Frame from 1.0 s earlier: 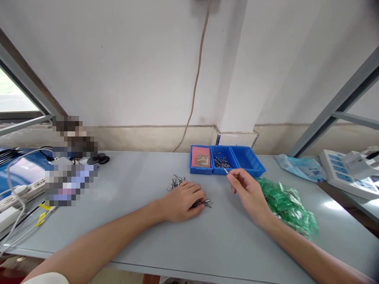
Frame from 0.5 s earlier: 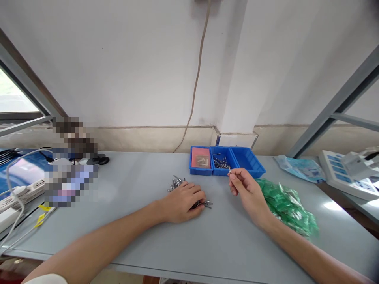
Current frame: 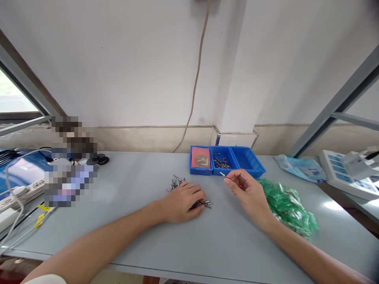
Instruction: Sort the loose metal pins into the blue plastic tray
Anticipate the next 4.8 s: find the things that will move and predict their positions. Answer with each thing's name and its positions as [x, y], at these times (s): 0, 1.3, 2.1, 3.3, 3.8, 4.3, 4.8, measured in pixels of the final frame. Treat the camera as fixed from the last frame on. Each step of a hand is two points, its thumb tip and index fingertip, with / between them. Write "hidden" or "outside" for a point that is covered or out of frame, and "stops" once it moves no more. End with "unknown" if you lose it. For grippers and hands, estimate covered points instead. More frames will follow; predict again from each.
right hand: [226, 178]/[229, 179] [231, 174]/[226, 179] [227, 177]/[228, 180] [228, 175]/[225, 177] [224, 179]/[226, 181] [231, 172]/[229, 182] [231, 170]/[228, 177]

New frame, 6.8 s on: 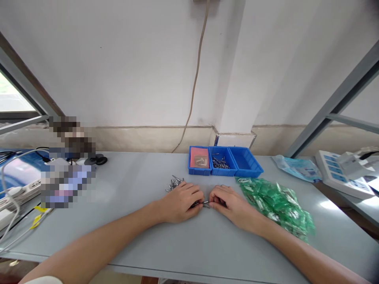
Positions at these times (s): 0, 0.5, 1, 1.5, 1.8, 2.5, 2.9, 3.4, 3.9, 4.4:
small metal pin: [208, 203] [210, 198] [208, 190] [214, 183] [214, 185] [217, 185] stops
right hand: [210, 202]/[214, 206] [214, 195]/[215, 199] [218, 188]/[210, 191] [218, 187]/[217, 188] [219, 188]/[217, 189] [220, 187]/[218, 188] [220, 185]/[220, 187] [219, 183]/[222, 186] [218, 182]/[220, 185] [221, 179]/[222, 192]

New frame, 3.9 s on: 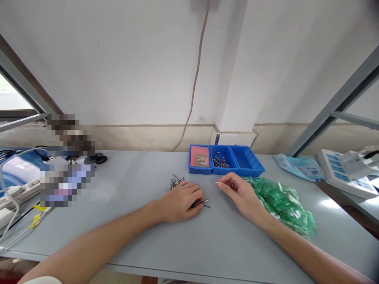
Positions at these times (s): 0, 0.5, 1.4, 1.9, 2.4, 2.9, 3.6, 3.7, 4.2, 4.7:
right hand: [219, 182]/[221, 185] [222, 179]/[223, 191] [221, 180]/[222, 185] [220, 180]/[224, 194] [223, 179]/[226, 193] [219, 183]/[221, 187] [224, 179]/[225, 192] [225, 179]/[227, 192] [225, 178]/[231, 194] [221, 180]/[223, 184]

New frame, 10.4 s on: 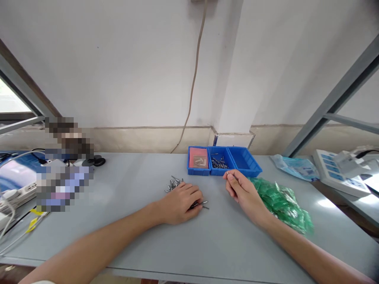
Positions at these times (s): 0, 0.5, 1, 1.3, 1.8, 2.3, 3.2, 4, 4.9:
right hand: [228, 173]/[224, 180] [224, 175]/[222, 183] [224, 176]/[220, 183] [225, 176]/[224, 188] [227, 174]/[222, 178] [223, 178]/[221, 181] [223, 178]/[224, 179] [224, 177]/[223, 177] [223, 177]/[225, 180]

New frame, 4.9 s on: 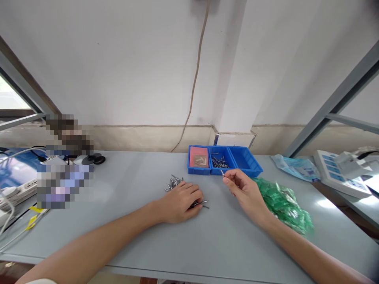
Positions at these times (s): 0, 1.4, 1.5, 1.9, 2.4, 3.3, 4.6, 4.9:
small metal pin: [223, 174] [229, 169] [230, 169] [229, 171] stops

